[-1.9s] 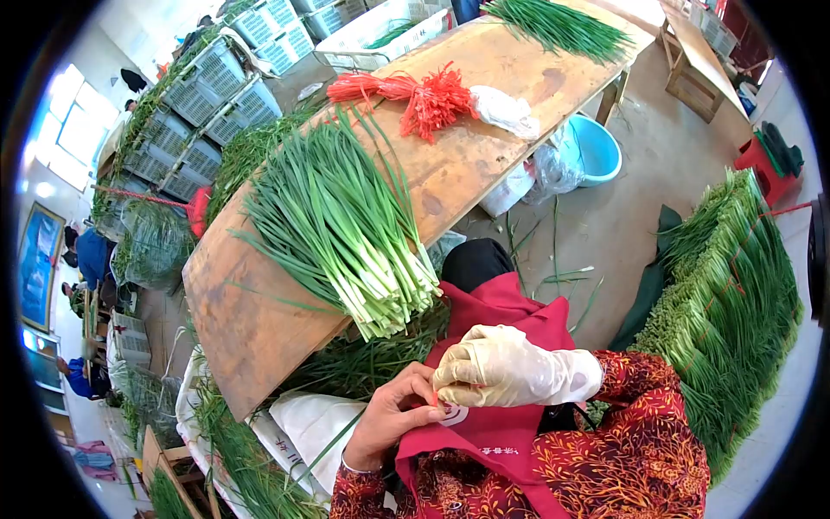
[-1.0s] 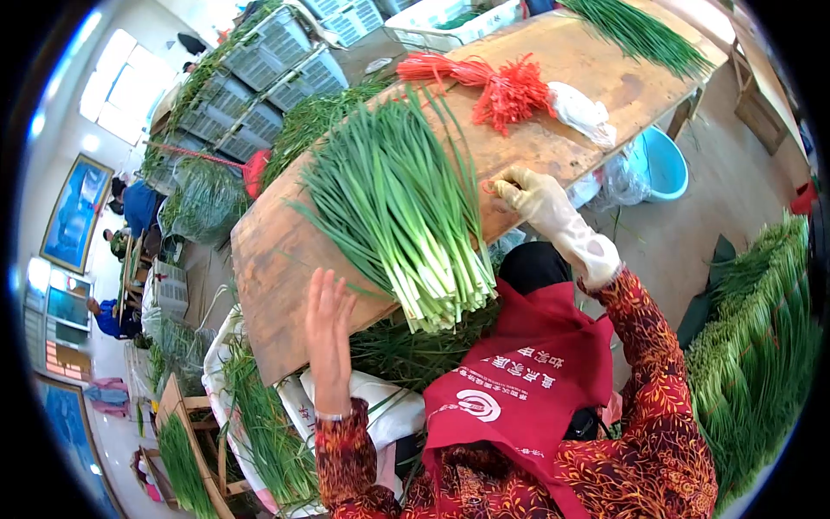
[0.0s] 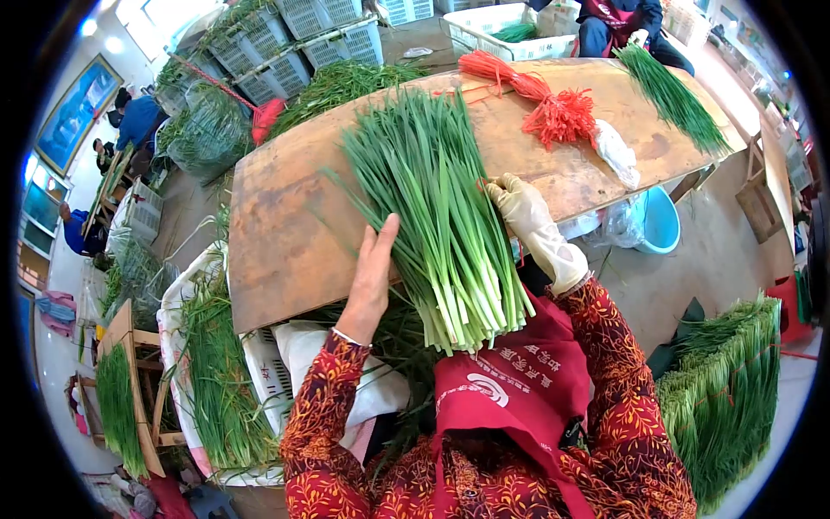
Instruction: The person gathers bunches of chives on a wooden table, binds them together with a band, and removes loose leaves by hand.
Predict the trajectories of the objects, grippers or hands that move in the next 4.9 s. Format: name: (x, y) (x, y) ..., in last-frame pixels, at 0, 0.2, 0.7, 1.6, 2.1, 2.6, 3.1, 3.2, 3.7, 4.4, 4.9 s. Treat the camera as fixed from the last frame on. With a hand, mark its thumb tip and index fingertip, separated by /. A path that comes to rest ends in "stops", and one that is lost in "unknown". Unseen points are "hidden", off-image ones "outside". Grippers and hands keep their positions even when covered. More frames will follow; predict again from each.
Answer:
red plastic tie band: (484, 184) (513, 171) (536, 284) (517, 310) (509, 321) (518, 270) (523, 318) (526, 314) hidden hidden hidden
small pale chive scrap: hidden hidden hidden hidden hidden (525, 296) (545, 281) (573, 275) hidden hidden hidden
left hand: (387, 221)/(392, 214) (365, 226)/(375, 217) (402, 325)/(409, 321) (437, 314)/(445, 309) (430, 316)/(438, 310) (429, 316)/(437, 310) (434, 315)/(442, 309) (434, 314)/(443, 308) (446, 308)/(457, 300) (428, 307)/(444, 299) (408, 300)/(419, 292)
right hand: (487, 183)/(493, 188) (520, 170)/(513, 175) (530, 260)/(527, 265) (513, 281)/(501, 283) (528, 273)/(523, 280) (526, 273)/(526, 276) (556, 253)/(547, 262) (585, 243)/(574, 252) (519, 278)/(510, 272) (500, 297)/(495, 297) (512, 276)/(528, 289)

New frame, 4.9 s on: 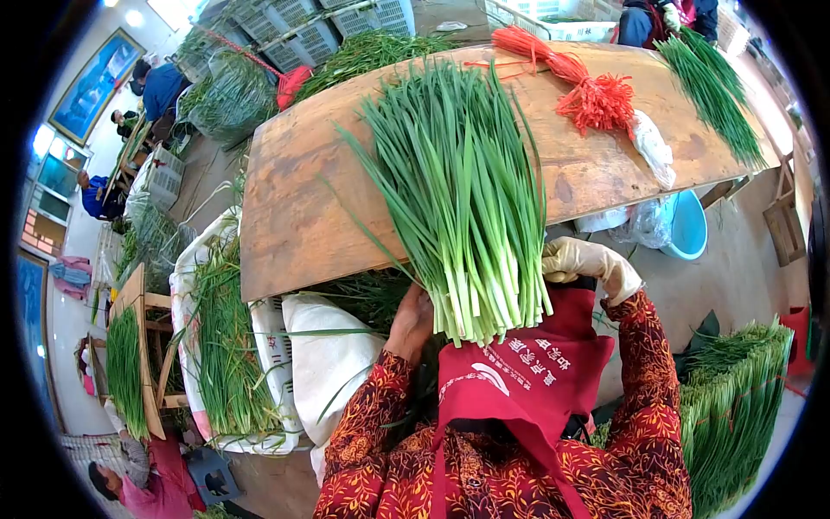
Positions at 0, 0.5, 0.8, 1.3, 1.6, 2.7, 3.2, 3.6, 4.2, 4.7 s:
large bunch of green chives: (469, 201) (469, 201) (469, 201) (469, 201) (469, 201) (415, 158) (432, 164) stops
red plastic tie band: hidden (395, 271) (390, 257) (394, 228) (531, 190) (397, 232) (392, 226) (382, 231) (367, 238) (365, 235)
left hand: (422, 279)/(435, 271) (373, 274)/(382, 272) (364, 256)/(374, 251) (370, 217)/(377, 215) (389, 203)/(397, 200) (398, 246)/(346, 177) (411, 245)/(364, 181) (391, 233)/(356, 181) (403, 242)/(348, 184) (403, 241)/(348, 182)
right hand: (532, 266)/(548, 282) (559, 209)/(560, 225) (551, 192)/(554, 207) (550, 183)/(558, 201) (535, 168)/(546, 195) (373, 195)/(381, 214) (338, 190)/(354, 207) (327, 223)/(342, 228) (539, 143)/(544, 143) (728, 220)/(719, 233)

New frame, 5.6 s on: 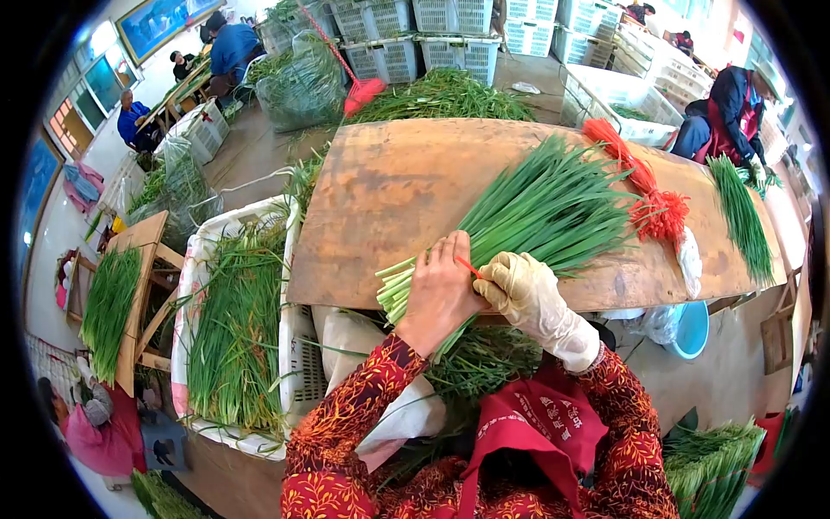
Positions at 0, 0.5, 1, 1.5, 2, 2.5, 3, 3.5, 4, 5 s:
large bunch of green chives: (516, 231) (518, 230) (508, 232) (499, 233) (494, 233) (491, 231) (493, 231) (495, 230) (491, 232) (505, 232)
red plastic tie band: (469, 267) (447, 241) (458, 230) (455, 243) (451, 242) (446, 242) (444, 240) (446, 242) (444, 246) (461, 257)
left hand: (487, 287)/(461, 234) (487, 289)/(460, 236) (439, 230)/(464, 227) (441, 245)/(443, 234) (445, 244)/(441, 233) (444, 249)/(433, 230) (444, 245)/(432, 226) (445, 251)/(433, 226) (442, 252)/(445, 229) (448, 251)/(444, 244)
right hand: (479, 289)/(484, 280) (455, 259)/(463, 252) (462, 243)/(468, 242) (460, 253)/(467, 252) (456, 251)/(463, 248) (455, 250)/(462, 247) (454, 249)/(463, 248) (451, 249)/(462, 249) (447, 254)/(461, 251) (471, 271)/(468, 256)

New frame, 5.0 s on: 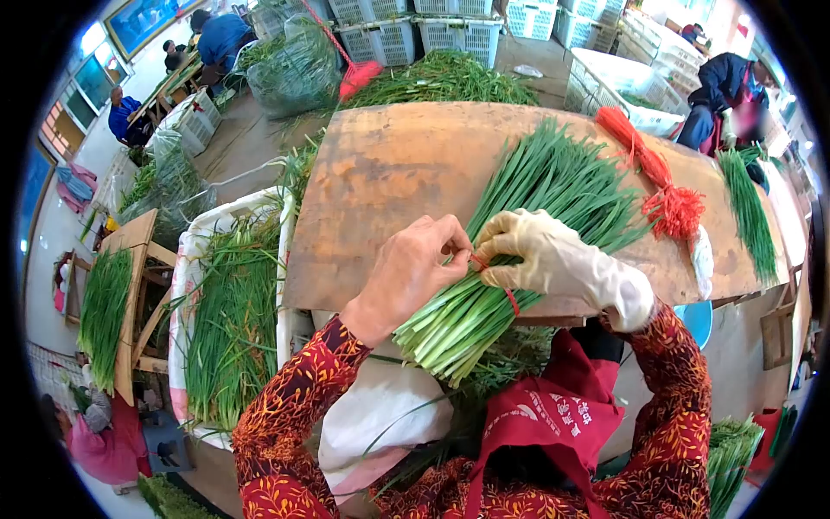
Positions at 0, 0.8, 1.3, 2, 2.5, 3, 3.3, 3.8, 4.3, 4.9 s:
large bunch of green chives: (525, 234) (568, 244) (562, 242) (540, 265) (535, 283) (528, 281) (522, 276) (517, 273) (510, 269) (564, 161)
red plastic tie band: (477, 263) (492, 265) (497, 285) (516, 299) (533, 316) (529, 311) (526, 308) (523, 312) (515, 321) (569, 285)
left hand: (464, 256)/(459, 248) (508, 300)/(481, 242) (505, 314)/(465, 244) (491, 346)/(456, 293) (524, 377)/(473, 303) (496, 341)/(497, 323) (520, 348)/(491, 315) (518, 342)/(498, 320) (510, 343)/(497, 314) (567, 313)/(526, 226)
right hand: (489, 279)/(484, 261) (500, 275)/(500, 262) (502, 309)/(505, 297) (547, 331)/(502, 321) (546, 340)/(514, 330) (547, 337)/(514, 340) (536, 341)/(514, 327) (536, 337)/(515, 333) (528, 335)/(507, 330) (575, 309)/(557, 224)

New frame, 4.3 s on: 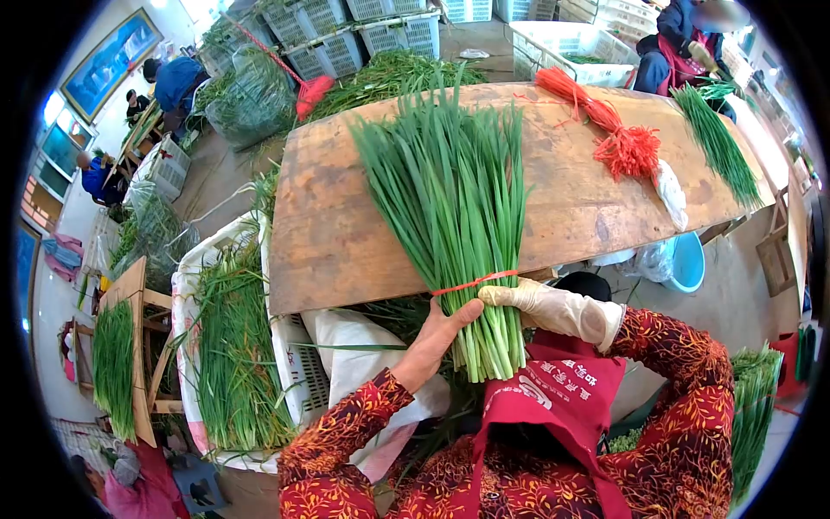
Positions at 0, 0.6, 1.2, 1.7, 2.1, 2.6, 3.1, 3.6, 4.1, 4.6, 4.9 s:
large bunch of green chives: (460, 234) (470, 119) (477, 102) (490, 103) (499, 111) (489, 93) (491, 84) (495, 93) (478, 85) (408, 256) (447, 249)
red plastic tie band: (476, 282) (505, 231) (497, 218) (505, 213) (517, 234) (498, 209) (504, 238) (527, 235) (504, 233) (489, 280) (500, 244)
left hand: (474, 303)/(463, 281) (510, 258)/(456, 188) (496, 227)/(491, 198) (508, 226)/(494, 192) (497, 218)/(487, 194) (481, 223)/(475, 193) (492, 219)/(485, 181) (498, 231)/(497, 214) (486, 241)/(486, 227) (230, 345)/(216, 331) (425, 304)/(342, 217)
right hand: (486, 290)/(472, 293) (508, 248)/(482, 178) (496, 224)/(492, 192) (500, 211)/(495, 189) (501, 220)/(498, 206) (498, 212)/(492, 190) (524, 214)/(510, 184) (529, 199)/(511, 188) (507, 213)/(503, 181) (473, 273)/(448, 207) (502, 241)/(487, 168)

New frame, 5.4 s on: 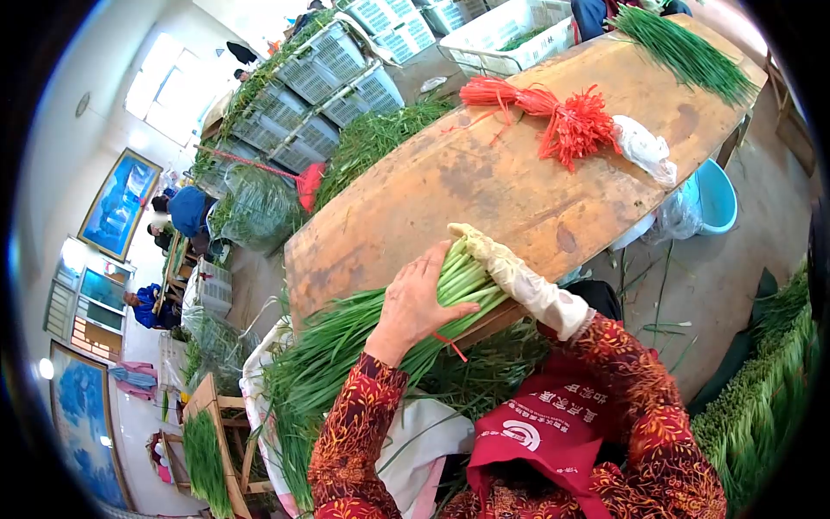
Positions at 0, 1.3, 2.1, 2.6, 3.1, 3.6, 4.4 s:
large bunch of green chives: (376, 327) (369, 330) (390, 316) (386, 324) (396, 318) (396, 315) (387, 323)
right hand: (470, 242)/(453, 229) (462, 263)/(466, 252) (473, 237)/(485, 233) (471, 263)/(467, 248) (488, 248)/(483, 240) (486, 239)/(474, 218) (482, 288)/(480, 277)

